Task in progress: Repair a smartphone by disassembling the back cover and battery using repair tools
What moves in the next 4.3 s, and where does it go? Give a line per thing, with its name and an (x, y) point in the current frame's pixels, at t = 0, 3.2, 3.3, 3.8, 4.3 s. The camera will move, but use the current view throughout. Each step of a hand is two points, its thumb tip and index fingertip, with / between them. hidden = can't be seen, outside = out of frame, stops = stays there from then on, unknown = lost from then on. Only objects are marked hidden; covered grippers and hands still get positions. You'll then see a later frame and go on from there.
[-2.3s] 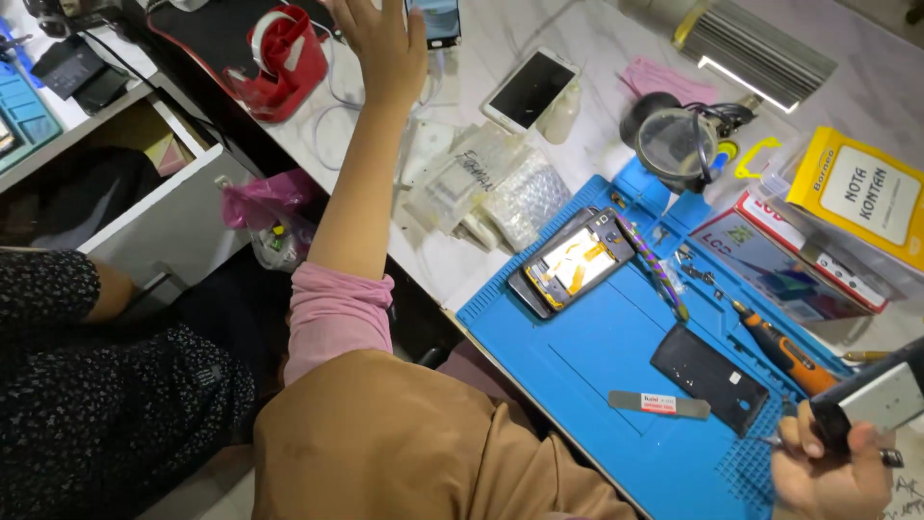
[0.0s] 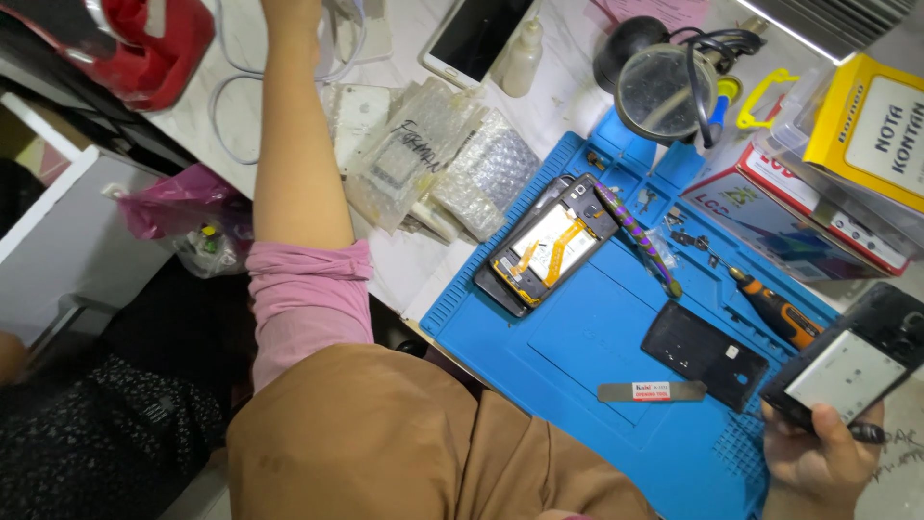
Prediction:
black smartphone with open back: (852, 361) (838, 355) (839, 355) (839, 358) (816, 357)
flat silver phone battery: (845, 377) (826, 372) (826, 372) (826, 375) (804, 375)
silver precision screwdriver with black cap: (843, 429) (829, 423) (829, 422) (831, 424) (821, 426)
right hand: (817, 404)/(848, 348) (803, 400)/(835, 340) (804, 400)/(838, 341) (804, 406)/(839, 348) (787, 404)/(806, 353)

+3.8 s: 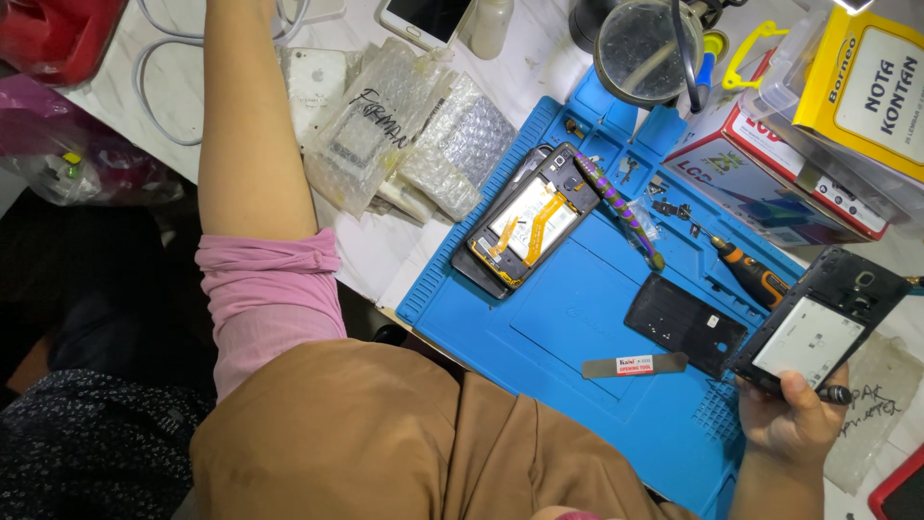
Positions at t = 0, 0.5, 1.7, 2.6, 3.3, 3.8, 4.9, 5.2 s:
black smartphone with open back: (820, 326) (799, 327) (747, 328) (753, 332) (738, 306) (740, 314) (746, 342) (743, 332)
flat silver phone battery: (807, 344) (786, 345) (732, 352) (736, 400) hidden hidden hidden hidden
silver precision screwdriver with black cap: (811, 391) (802, 394) (756, 419) (764, 471) (736, 431) hidden (780, 395) (800, 400)
right hand: (786, 375)/(820, 316) (770, 374)/(788, 322) (697, 372)/(809, 347) (726, 405)/(755, 393) (723, 380)/(730, 384) (678, 366)/(709, 356) (781, 353)/(772, 336) (800, 359)/(785, 345)

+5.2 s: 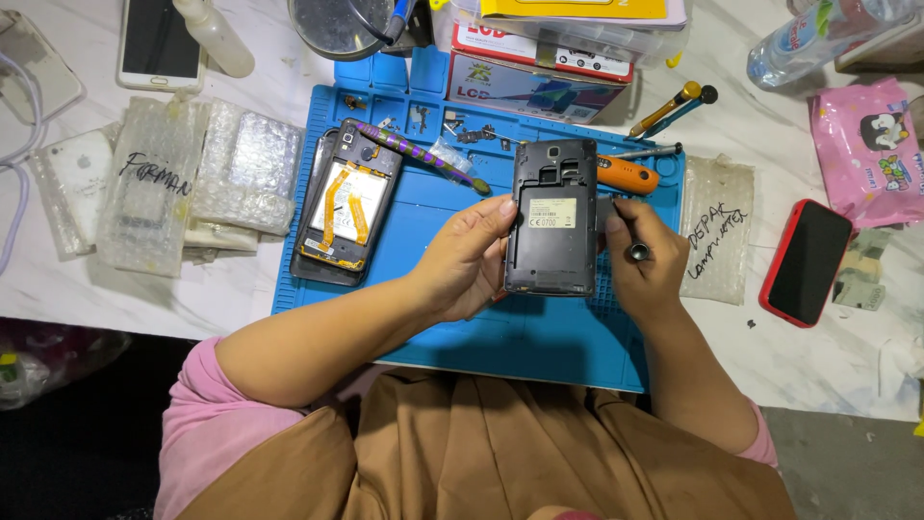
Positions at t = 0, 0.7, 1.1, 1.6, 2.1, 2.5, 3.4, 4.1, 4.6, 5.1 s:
black smartphone with open back: (553, 217) (457, 122) (440, 108) (456, 115) (464, 120) (499, 142) (526, 185) (554, 227) (550, 230) (479, 169)
flat silver phone battery: hidden (622, 196) (692, 182) (732, 165) (755, 165) (716, 169) (583, 212) (557, 246) (552, 251) (488, 189)
silver precision screwdriver with black cap: (635, 251) (670, 242) (693, 235) (709, 233) (722, 229) (711, 230) (643, 242) (613, 282) (611, 274) (560, 285)
left hand: (514, 208)/(542, 201) (430, 132)/(443, 119) (413, 125)/(426, 107) (446, 136)/(450, 106) (455, 142)/(458, 110) (484, 167)/(490, 143) (519, 219)/(506, 164) (537, 245)/(538, 194) (536, 246)/(540, 193) (473, 159)/(469, 132)
right hand: (618, 217)/(608, 211) (657, 206)/(656, 192) (714, 199)/(714, 190) (739, 195)/(746, 180) (750, 195)/(764, 191) (700, 192)/(737, 177) (591, 237)/(630, 202) (565, 254)/(579, 226) (565, 255)/(565, 258) (530, 267)/(543, 265)

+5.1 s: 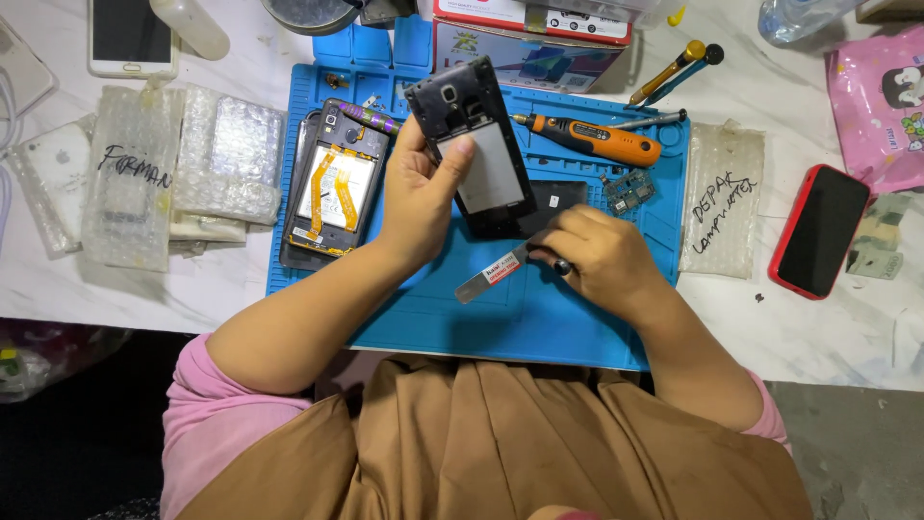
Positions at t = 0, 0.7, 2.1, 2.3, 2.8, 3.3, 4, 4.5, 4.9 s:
black smartphone with open back: (471, 146) (444, 132) (465, 142) (463, 141) (462, 139) (469, 135) (475, 139) (474, 143) (486, 155)
flat silver phone battery: (481, 168) (449, 152) (467, 164) (465, 163) (465, 163) (475, 156) (482, 158) (479, 159) (490, 171)
silver precision screwdriver with black cap: (560, 266) (570, 243) (572, 236) (585, 217) (602, 226) (569, 222) (559, 212) (549, 214) (576, 210)
flat metal pry tool with red and white label: (500, 269) (501, 287) stops
black phone back cover: (540, 211) (540, 211) (517, 235) (508, 238) stops
tiny white SIM card: (553, 201) (553, 201) (560, 234) (561, 226) (564, 202) stops
left hand: (463, 136)/(459, 106) (439, 113)/(429, 74) (464, 137)/(459, 98) (464, 135)/(459, 98) (463, 135)/(457, 95) (468, 157)/(454, 101) (474, 159)/(445, 85) (480, 169)/(469, 82) (494, 180)/(513, 152)
right hand: (528, 249)/(542, 245) (581, 238)/(564, 227) (580, 241)/(575, 234) (586, 222)/(580, 218) (586, 214)/(579, 205) (549, 237)/(591, 191) (549, 226)/(590, 189) (536, 235)/(570, 193) (559, 227)/(621, 178)

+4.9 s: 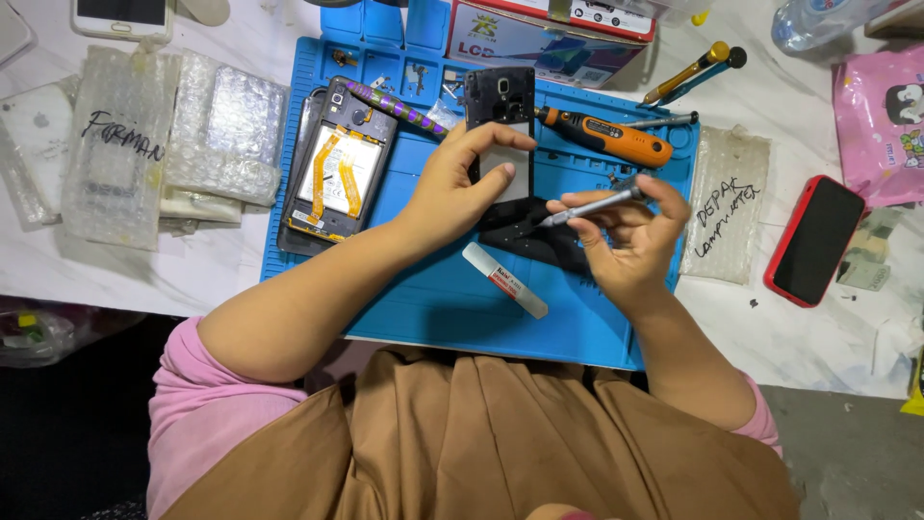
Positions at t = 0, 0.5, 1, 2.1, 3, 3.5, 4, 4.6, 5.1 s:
black smartphone with open back: (501, 144) (533, 192) (531, 189) (541, 201) (534, 174) (532, 163) (539, 161) (551, 161) (506, 126)
flat silver phone battery: (504, 162) (533, 204) (531, 201) (536, 222) (530, 191) (523, 183) hidden hidden (500, 148)
silver precision screwdriver with black cap: (591, 207) (646, 214) (642, 219) (648, 228) (621, 222) (600, 201) (593, 197) (591, 197) (566, 206)
left hand: (507, 171)/(529, 143) (550, 230)/(553, 216) (549, 225)/(550, 217) (538, 218)/(529, 102) (526, 203)/(510, 103) (518, 196)/(518, 112) (522, 191)/(534, 113) (528, 189)/(551, 125) (486, 163)/(478, 66)
right hand: (571, 222)/(640, 176) (619, 220)/(727, 203) (617, 225)/(723, 209) (622, 233)/(716, 238) (606, 227)/(658, 238) (601, 204)/(617, 205) (597, 205)/(612, 210) (601, 206)/(610, 211) (578, 210)/(577, 200)

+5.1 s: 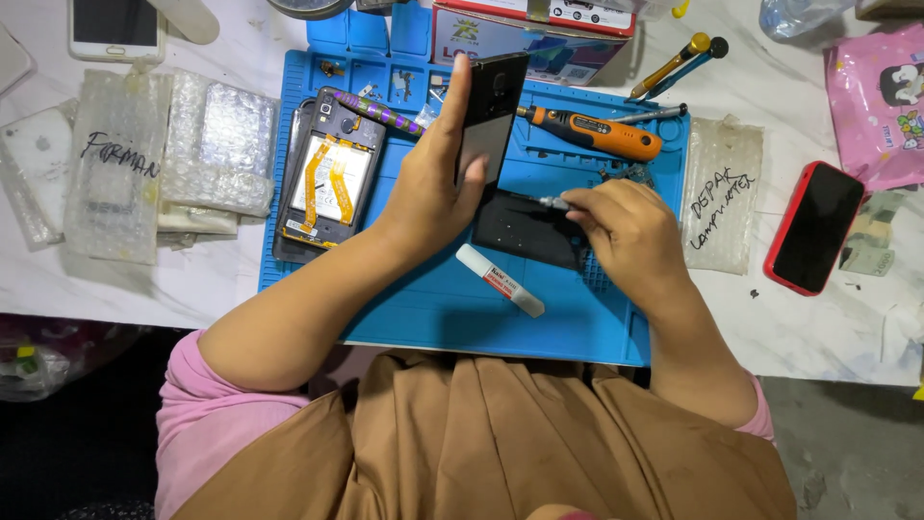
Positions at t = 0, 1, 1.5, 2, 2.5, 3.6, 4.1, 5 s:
black smartphone with open back: (489, 127) (488, 144) (506, 167) (506, 168) (507, 165) (503, 157) (513, 160) (528, 159)
flat silver phone battery: (485, 149) (488, 163) (503, 184) (503, 185) (503, 184) (498, 173) (508, 178) hidden
silver precision screwdriver with black cap: (556, 204) (560, 208) (576, 194) (575, 197) (575, 197) (570, 199) (568, 199) (573, 206)
left hand: (473, 165)/(458, 70) (495, 163)/(506, 159) (517, 192)/(522, 185) (518, 192)/(519, 187) (516, 192)/(517, 186) (488, 184)/(490, 80) (503, 199)/(502, 93) (507, 197)/(523, 108)
right hand: (568, 208)/(567, 198) (572, 205)/(567, 204) (585, 195)/(580, 188) (580, 198)/(576, 191) (585, 198)/(580, 195) (579, 203)/(575, 196) (572, 203)/(574, 193) (562, 215)/(585, 195)

